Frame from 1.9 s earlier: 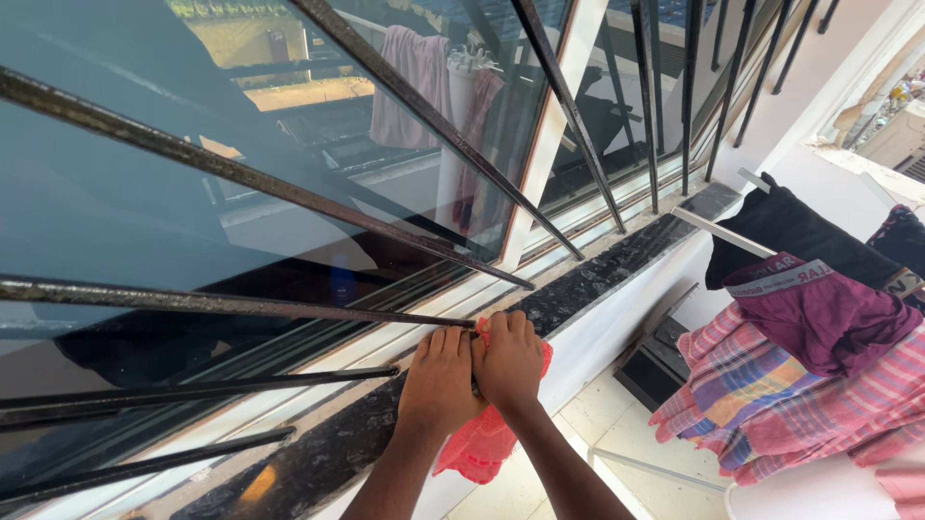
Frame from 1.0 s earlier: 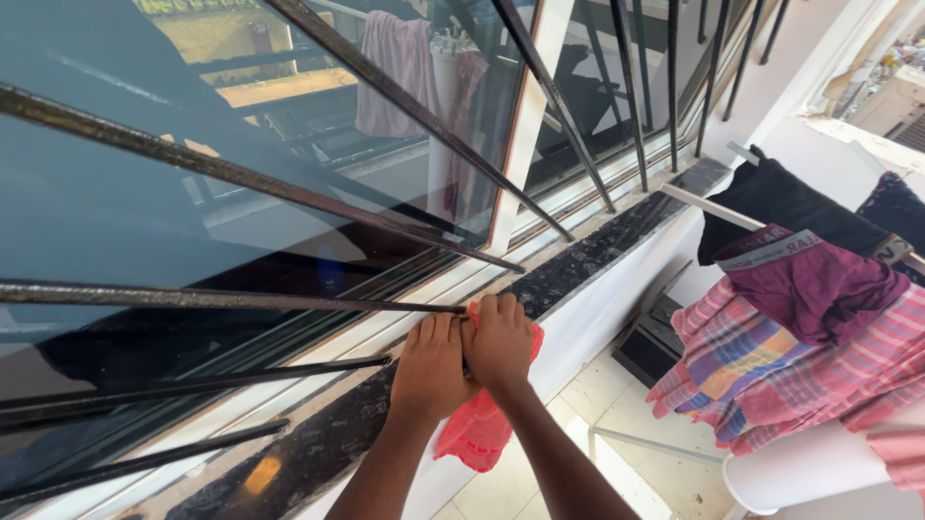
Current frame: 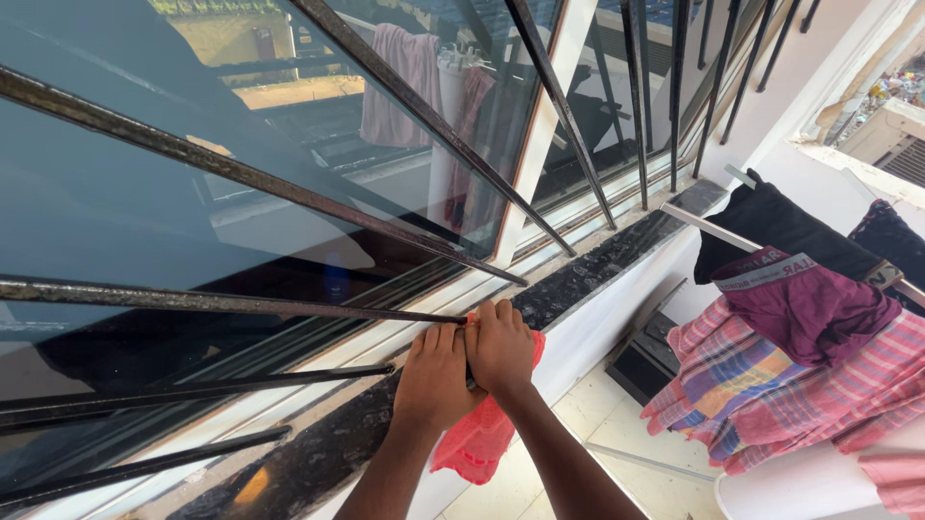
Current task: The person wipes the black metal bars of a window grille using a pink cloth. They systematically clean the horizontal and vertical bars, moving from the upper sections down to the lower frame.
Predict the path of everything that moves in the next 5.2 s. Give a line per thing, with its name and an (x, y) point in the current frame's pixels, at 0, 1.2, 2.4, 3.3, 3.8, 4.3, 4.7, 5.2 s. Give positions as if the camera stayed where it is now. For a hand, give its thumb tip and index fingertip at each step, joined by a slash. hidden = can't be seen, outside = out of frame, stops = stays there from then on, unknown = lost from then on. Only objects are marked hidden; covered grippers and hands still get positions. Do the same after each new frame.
pink cleaning cloth: (480, 420) (482, 422) (484, 429) (471, 443) (476, 426) (468, 435) (473, 436) (474, 429)
left hand: (485, 381)/(463, 335) (486, 386)/(466, 339) (488, 388)/(468, 339) (470, 401)/(450, 344) (473, 398)/(451, 340) stops
right hand: (471, 324)/(482, 320) (473, 323)/(484, 320) (476, 331)/(485, 327) (458, 343)/(469, 329) (456, 341)/(467, 332) (453, 345)/(466, 336) stops

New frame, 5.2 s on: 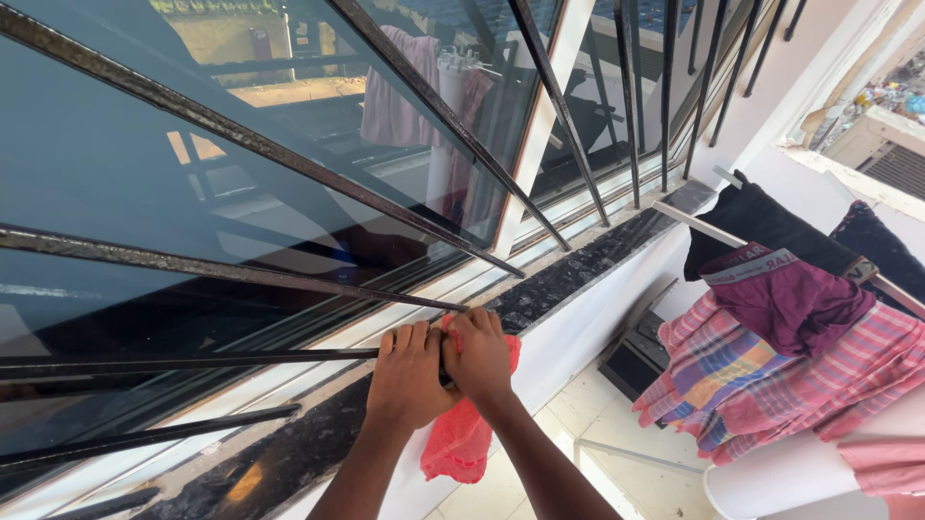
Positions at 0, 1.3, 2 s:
pink cleaning cloth: (464, 419) (460, 412) (460, 400)
left hand: (463, 384)/(437, 335) (468, 373)/(463, 349) (413, 387)/(398, 348)
right hand: (450, 340)/(452, 329) (473, 314)/(464, 312) (432, 347)/(433, 326)

